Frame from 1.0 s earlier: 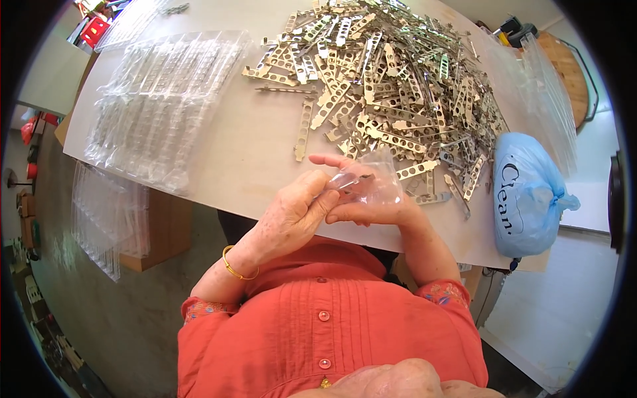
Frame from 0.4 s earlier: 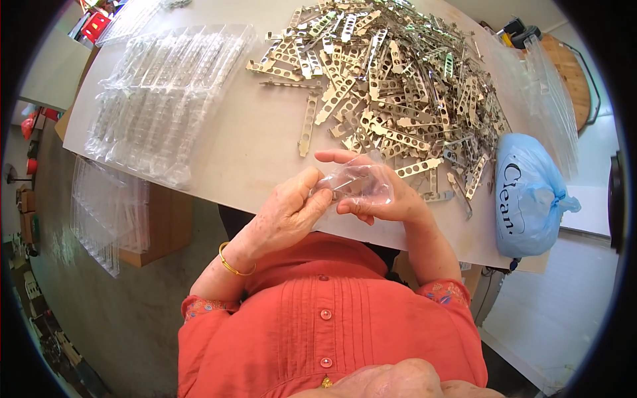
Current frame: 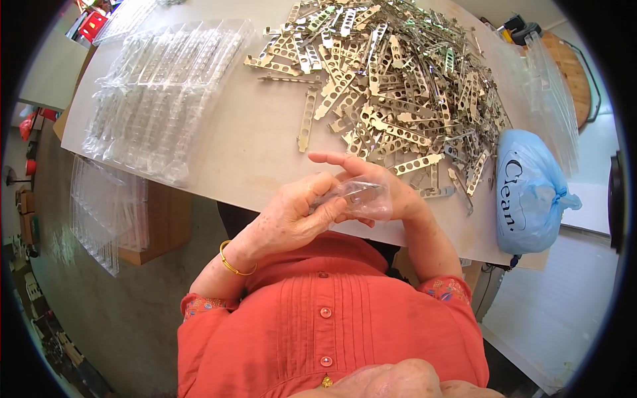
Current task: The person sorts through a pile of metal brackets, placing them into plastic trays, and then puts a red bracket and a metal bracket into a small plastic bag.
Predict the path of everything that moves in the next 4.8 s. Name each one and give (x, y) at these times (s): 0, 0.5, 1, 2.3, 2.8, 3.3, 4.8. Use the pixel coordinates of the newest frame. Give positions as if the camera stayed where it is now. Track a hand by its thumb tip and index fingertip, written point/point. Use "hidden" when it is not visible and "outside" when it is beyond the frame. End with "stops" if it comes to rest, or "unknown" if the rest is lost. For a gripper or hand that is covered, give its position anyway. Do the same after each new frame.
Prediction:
small clear plastic bag: (360, 197) (343, 178) (337, 172) (346, 165) (350, 161) (350, 159) (339, 151)
perforated metal bracket: (338, 195) (333, 177) (333, 175) (348, 164) (350, 162) (350, 158) (358, 147)
left hand: (346, 203)/(345, 199) (325, 186)/(309, 191) (325, 187)/(309, 191) (309, 166)/(326, 169) (309, 187)/(312, 159) (322, 194)/(319, 171) (279, 167)/(274, 163)
right hand: (342, 217)/(317, 155) (374, 162)/(357, 158) (368, 154)/(362, 153) (379, 144)/(378, 147) (383, 140)/(383, 143) (381, 138)/(381, 141) (385, 137)/(381, 135)

